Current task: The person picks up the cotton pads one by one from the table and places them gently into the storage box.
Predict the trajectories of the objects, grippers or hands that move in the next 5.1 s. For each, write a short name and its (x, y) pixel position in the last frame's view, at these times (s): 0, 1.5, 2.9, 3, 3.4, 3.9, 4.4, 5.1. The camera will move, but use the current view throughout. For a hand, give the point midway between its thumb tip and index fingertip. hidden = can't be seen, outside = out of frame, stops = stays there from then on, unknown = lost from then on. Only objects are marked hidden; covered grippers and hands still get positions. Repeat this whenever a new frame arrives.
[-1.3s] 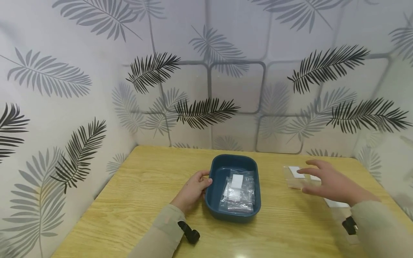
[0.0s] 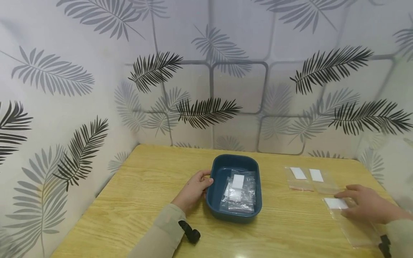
large clear zip bag with white cotton pad: (352, 222) (339, 211) (267, 184) (262, 182) (247, 181) (240, 183) (238, 194) (238, 194)
right hand: (329, 198) (319, 190) (260, 165) (256, 164) (245, 163) (238, 163) (245, 165) (271, 166)

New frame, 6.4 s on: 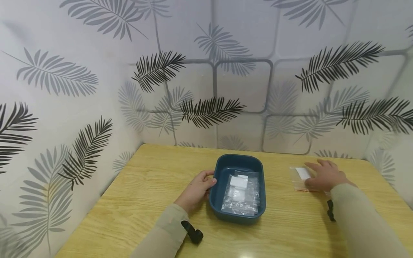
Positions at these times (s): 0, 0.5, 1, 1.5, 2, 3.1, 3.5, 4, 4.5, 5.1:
small red-striped zip bag with cotton pad: (302, 179) (299, 185) (300, 189) (297, 188) (291, 178) (250, 176) (243, 192) stops
right hand: (298, 170) (293, 176) (295, 182) (292, 178) (287, 170) (251, 169) (250, 169) (263, 169) (282, 169) (307, 171)

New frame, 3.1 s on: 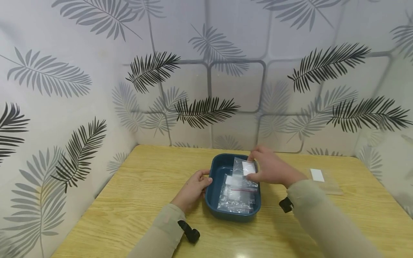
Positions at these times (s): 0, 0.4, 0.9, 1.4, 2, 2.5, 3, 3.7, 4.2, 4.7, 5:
small red-striped zip bag with cotton pad: (245, 175) (239, 190) stops
small clear zip bag with cotton pad: (323, 181) (323, 181) (323, 181) (323, 181) (323, 181) (322, 180) (321, 186) (320, 189) (321, 190) (316, 191) (301, 184)
right hand: (246, 168) (245, 168) (258, 168) (276, 167) (300, 169) (308, 171) (307, 177) (308, 181) (307, 182) (301, 183) (287, 176)

